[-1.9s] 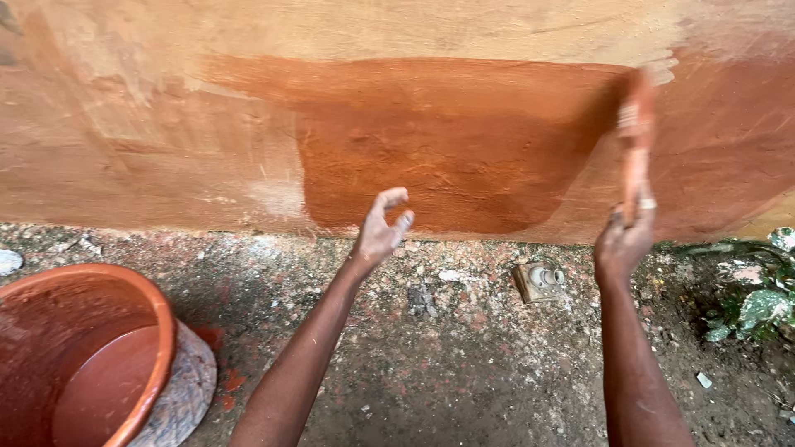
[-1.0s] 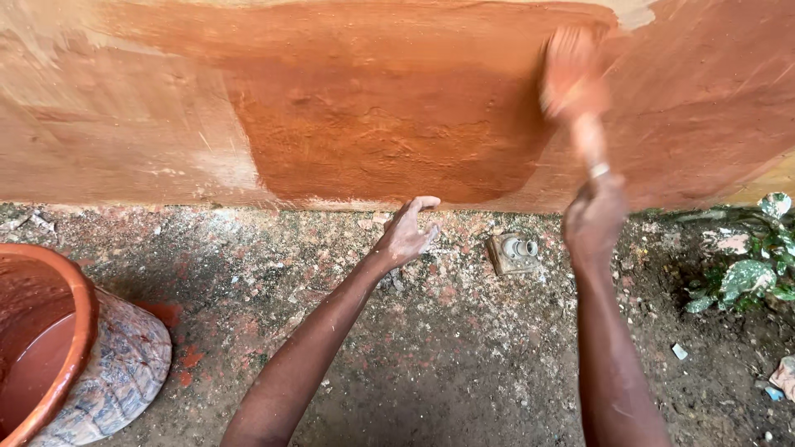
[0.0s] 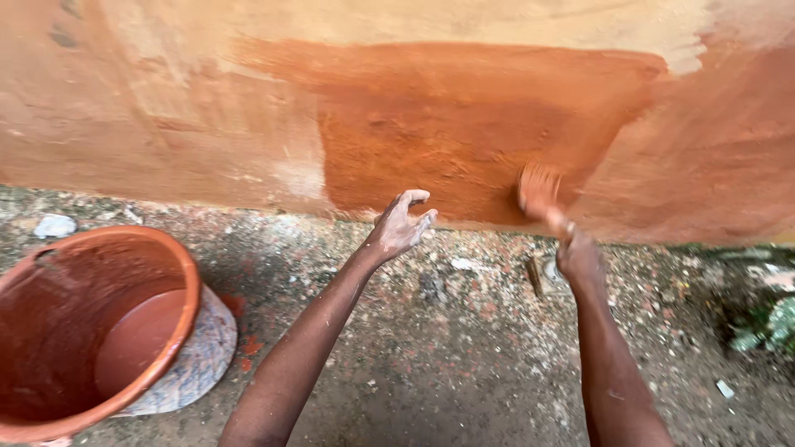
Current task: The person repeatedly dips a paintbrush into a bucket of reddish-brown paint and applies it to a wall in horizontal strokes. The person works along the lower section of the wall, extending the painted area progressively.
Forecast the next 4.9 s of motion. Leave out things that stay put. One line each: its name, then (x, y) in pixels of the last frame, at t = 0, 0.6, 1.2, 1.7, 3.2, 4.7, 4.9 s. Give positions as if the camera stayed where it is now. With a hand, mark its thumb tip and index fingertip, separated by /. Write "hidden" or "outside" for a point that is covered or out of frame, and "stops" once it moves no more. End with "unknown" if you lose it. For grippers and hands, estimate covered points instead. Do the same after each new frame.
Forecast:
wide paint-covered paintbrush: (548, 210) (436, 142) (266, 130) (187, 237) (189, 261) (284, 154) (276, 163)
left hand: (434, 213)/(423, 194) (401, 188)/(394, 179) (319, 175)/(316, 180) (162, 259)/(147, 275) (202, 201)/(198, 225) (310, 180)/(326, 181) (298, 196)/(305, 197)
right hand: (564, 236)/(568, 236) (448, 181)/(454, 162) (301, 172)/(310, 159) (223, 212)/(235, 196) (215, 214)/(222, 212) (300, 207)/(292, 213) (280, 221)/(274, 225)

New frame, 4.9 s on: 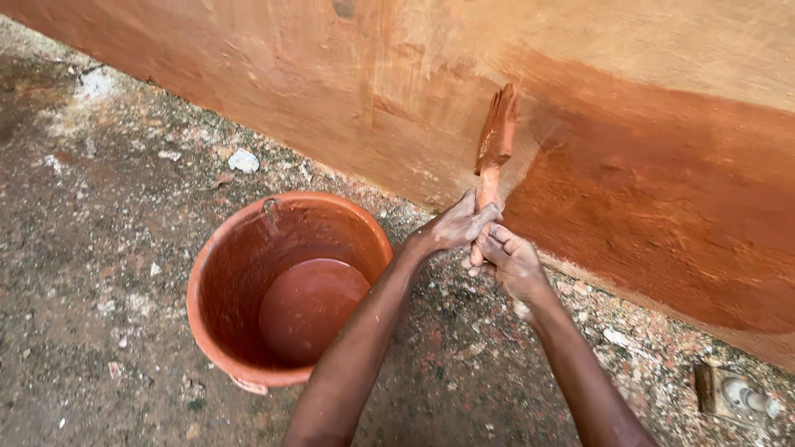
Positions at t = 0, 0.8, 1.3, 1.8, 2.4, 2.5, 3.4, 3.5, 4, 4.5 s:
wide paint-covered paintbrush: (491, 169) (484, 171) (458, 235) (472, 241) (488, 247) (496, 254) (569, 188) (581, 184) (479, 252) (592, 151)
left hand: (501, 210)/(497, 210) (448, 156)/(446, 157) (461, 162)/(451, 173) (459, 164)/(473, 190) (448, 189)/(454, 204) (448, 184)/(456, 210) (459, 184)/(465, 193) (454, 179)/(467, 192) (438, 181)/(453, 198) (458, 189)/(460, 192)
right hand: (481, 233)/(470, 234) (466, 219)/(459, 216) (445, 263)/(441, 262) (450, 270)/(445, 273) (485, 280)/(481, 278) (493, 284)/(491, 283) (568, 231)/(563, 227) (576, 225)/(570, 224) (484, 274)/(474, 275) (589, 206)/(581, 205)

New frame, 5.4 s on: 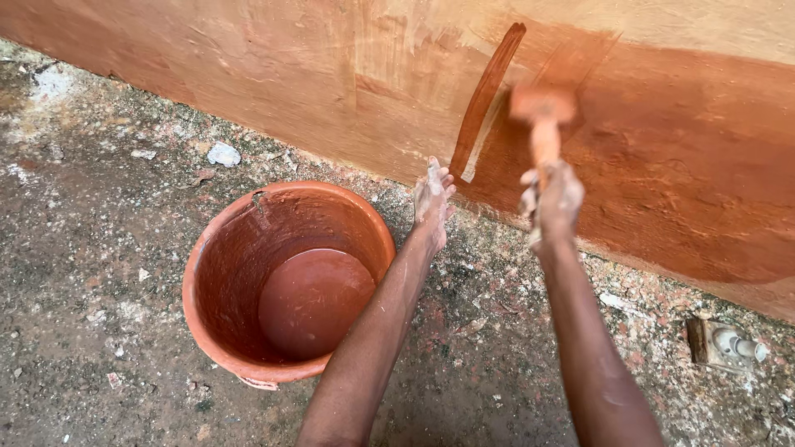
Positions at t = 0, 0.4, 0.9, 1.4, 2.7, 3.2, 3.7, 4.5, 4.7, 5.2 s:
wide paint-covered paintbrush: (544, 125) (507, 161) (524, 142) (491, 165) (471, 206) (466, 203) (448, 195) (459, 200) (491, 207) (604, 275)
left hand: (432, 163)/(444, 172) (431, 163)/(446, 173) (436, 173)/(438, 172) (428, 174)/(440, 179) (485, 235)/(479, 240) (478, 234)/(476, 234) (448, 227)/(444, 226) (489, 242)/(484, 239) (497, 241)/(492, 236) (582, 288)/(574, 268)
right hand: (551, 168)/(540, 166) (505, 199)/(499, 195) (534, 171)/(522, 171) (499, 195)/(488, 202) (475, 252)/(480, 250) (502, 262)/(511, 246) (520, 263)/(522, 250) (570, 304)/(567, 295) (573, 303)/(571, 297) (586, 274)/(568, 278)

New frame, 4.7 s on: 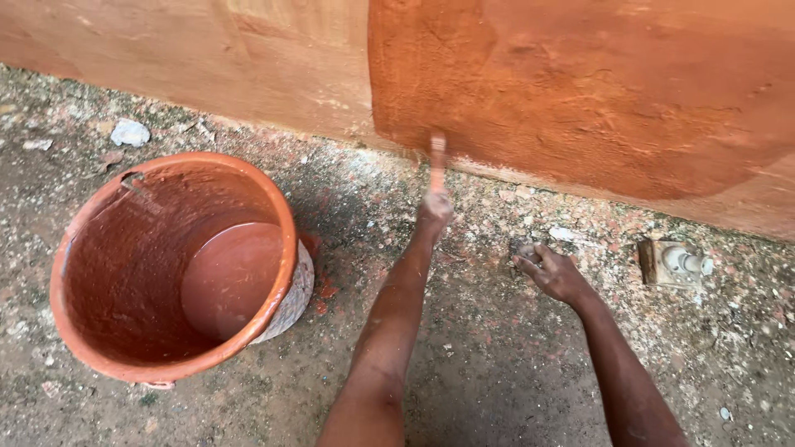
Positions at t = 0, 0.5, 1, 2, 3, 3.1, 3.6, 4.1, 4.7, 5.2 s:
wide paint-covered paintbrush: (437, 166) (551, 225) (515, 226) (531, 205) (422, 171) (410, 177) (423, 203) (429, 177) (521, 140) (485, 129)
left hand: (447, 202)/(442, 197) (528, 242)/(520, 221) (469, 213)/(464, 196) (412, 185)/(395, 178) (397, 186)/(381, 178) (393, 186)/(377, 181) (394, 182)/(378, 176) (393, 177)/(375, 170) (405, 162)/(385, 162) (423, 132)/(404, 134)
right hand: (520, 258)/(523, 251) (532, 227)/(516, 233) (502, 232)/(495, 232) (515, 228)/(527, 229) (421, 196)/(425, 185) (413, 211)/(420, 201) (419, 205)/(404, 199) (426, 209)/(434, 201) (517, 172)/(528, 168) (495, 166)/(499, 147)

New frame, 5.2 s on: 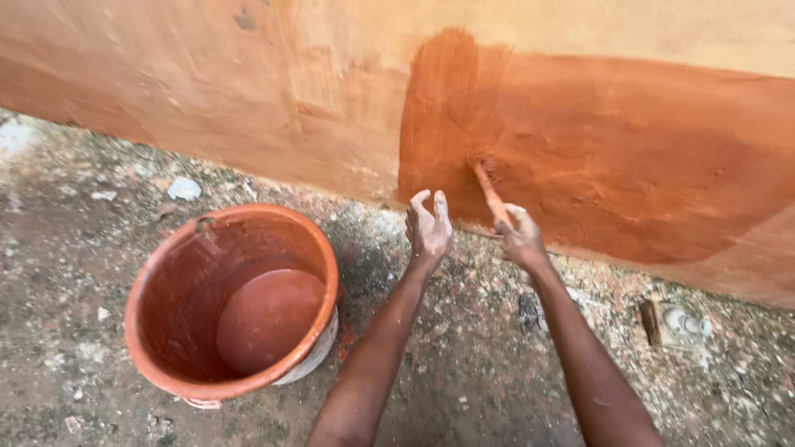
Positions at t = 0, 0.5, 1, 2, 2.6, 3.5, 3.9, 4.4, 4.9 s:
wide paint-covered paintbrush: (488, 190) (509, 136) (696, 152) outside (786, 157) (791, 153) (793, 165) (484, 121) (614, 138)
left hand: (438, 191)/(422, 192) (453, 167)/(448, 161) (449, 162)/(445, 154) (514, 177)/(503, 165) (691, 203)/(662, 183) (728, 204)/(686, 182) (640, 182)/(609, 161) (488, 163)/(472, 139) (394, 138)/(398, 125)
right hand: (497, 220)/(500, 205) (529, 175)/(525, 153) (694, 188)/(694, 183) outside (790, 212)/outside (790, 209)/outside (751, 192)/(783, 192) (507, 173)/(513, 149) (569, 168)/(606, 167)

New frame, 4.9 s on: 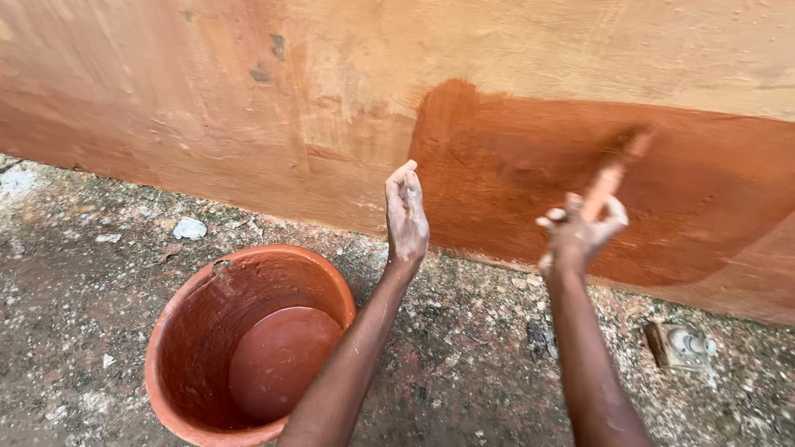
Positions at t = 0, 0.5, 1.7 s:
wide paint-covered paintbrush: (614, 171) (487, 148) (491, 149)
left hand: (411, 178)/(411, 163) (405, 179)/(405, 165) (453, 182)/(448, 173)
right hand: (573, 199)/(607, 198) (497, 189)/(508, 170) (508, 189)/(510, 171)

